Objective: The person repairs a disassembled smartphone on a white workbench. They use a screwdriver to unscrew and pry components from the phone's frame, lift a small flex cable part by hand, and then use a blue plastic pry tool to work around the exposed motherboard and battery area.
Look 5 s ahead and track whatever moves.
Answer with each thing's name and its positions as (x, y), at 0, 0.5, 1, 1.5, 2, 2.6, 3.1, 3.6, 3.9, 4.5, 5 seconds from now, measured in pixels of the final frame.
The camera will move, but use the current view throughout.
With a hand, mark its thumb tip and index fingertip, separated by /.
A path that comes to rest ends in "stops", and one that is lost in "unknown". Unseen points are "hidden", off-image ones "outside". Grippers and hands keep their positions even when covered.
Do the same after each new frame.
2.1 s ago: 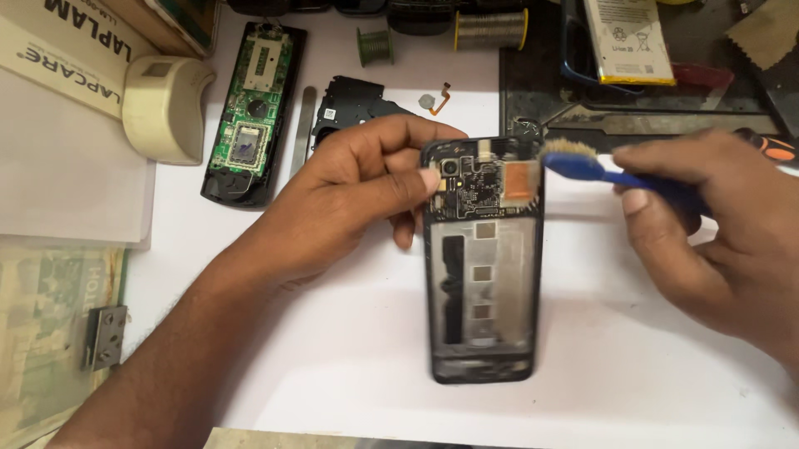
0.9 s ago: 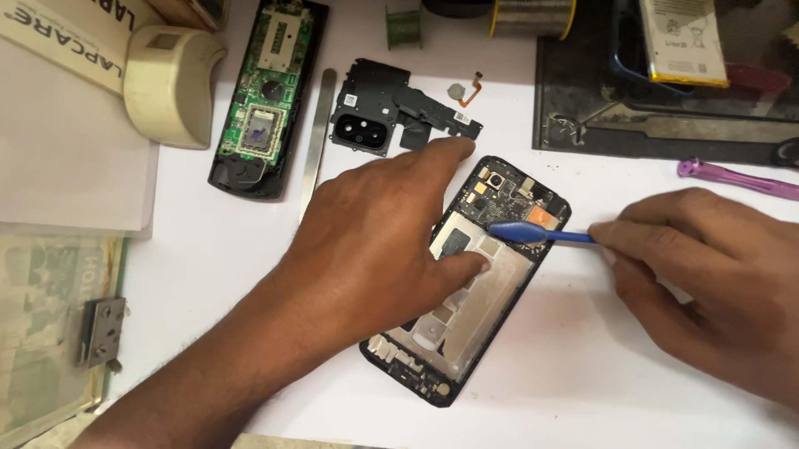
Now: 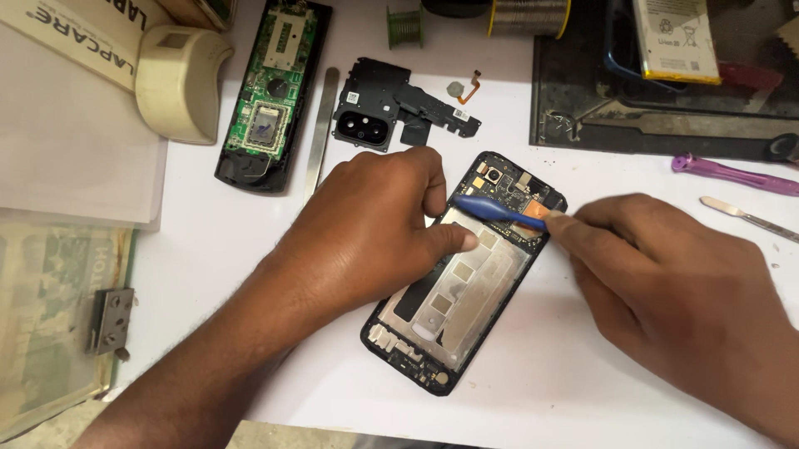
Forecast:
blue toothbrush: (534, 222) (590, 259) (549, 239) (561, 249) (559, 221) (573, 234) (530, 229) (563, 248) (605, 267) (532, 228) (571, 198)
left hand: (471, 249)/(428, 220) (466, 232)/(434, 211) (446, 234)/(427, 228) (448, 236)/(425, 233) (455, 236)/(425, 232) (447, 232)/(426, 232) (455, 235)/(424, 234) (450, 232)/(422, 232) (451, 233)/(421, 232) (444, 233)/(418, 233) (438, 235)/(407, 241)
right hand: (582, 269)/(558, 225) (644, 307)/(621, 267) (599, 288)/(577, 243) (613, 303)/(588, 260) (607, 275)/(589, 233) (619, 281)/(599, 237) (578, 283)/(559, 238) (618, 305)/(590, 256) (655, 312)/(636, 279) (585, 276)/(562, 234) (612, 234)/(603, 206)

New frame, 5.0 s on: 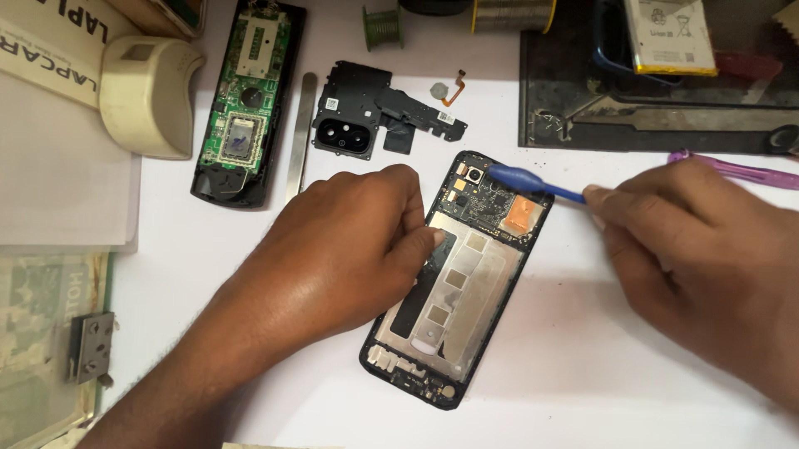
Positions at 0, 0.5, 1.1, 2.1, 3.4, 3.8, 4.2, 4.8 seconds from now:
disassembled smartphone: (457, 279) (422, 234) (416, 242) stops
blue toothbrush: (566, 195) (537, 245) (543, 222) (508, 235) (577, 194) (550, 195) (553, 197) (585, 216)
left hand: (429, 239)/(397, 247) (447, 257)/(420, 185) (437, 306)/(443, 188) (428, 306)/(451, 198) (432, 308)/(451, 151) (434, 306)/(455, 146) (435, 304)/(452, 147) (429, 305)/(448, 162)
right hand: (609, 230)/(598, 202) (590, 286)/(569, 256) (589, 251)/(575, 232) (557, 256)/(532, 233) (629, 206)/(614, 188) (603, 205)/(584, 189) (601, 208)/(588, 191) (633, 228)/(622, 214)

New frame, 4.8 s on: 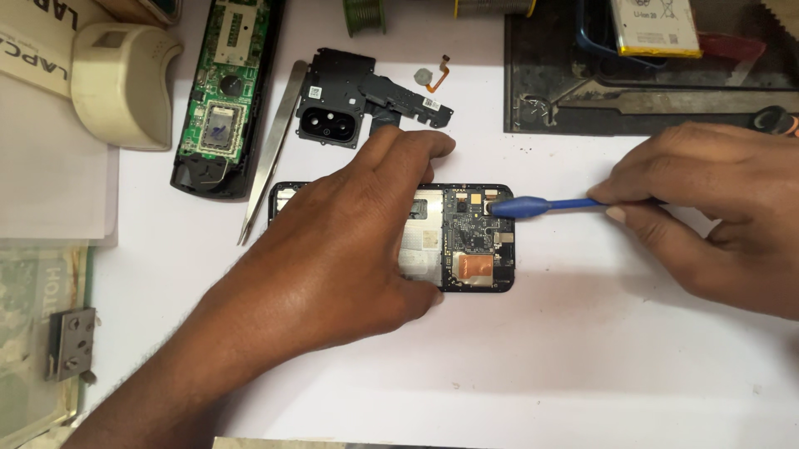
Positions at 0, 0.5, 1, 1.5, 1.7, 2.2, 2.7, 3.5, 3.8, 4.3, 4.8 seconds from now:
disassembled smartphone: (401, 237) (395, 221) stops
blue toothbrush: (573, 203) (570, 220) (578, 230) (567, 237) (565, 238) (545, 246) (526, 256) (519, 244) (533, 218) (543, 252) (540, 245)
left hand: (418, 294)/(435, 150) (424, 276)/(423, 131) (422, 279)/(426, 146) (419, 279)/(429, 160) (420, 281)/(430, 159) (419, 280)/(432, 161) (424, 282)/(433, 159) stops
right hand: (621, 214)/(610, 200) (612, 233)/(596, 213) (615, 239)/(603, 222) (621, 244)/(602, 233) (619, 243)/(599, 232) (608, 261)/(575, 242) (601, 277)/(563, 257) (573, 259)/(549, 243) (580, 231)/(563, 218) (602, 265)/(573, 249) (587, 258)/(568, 238)

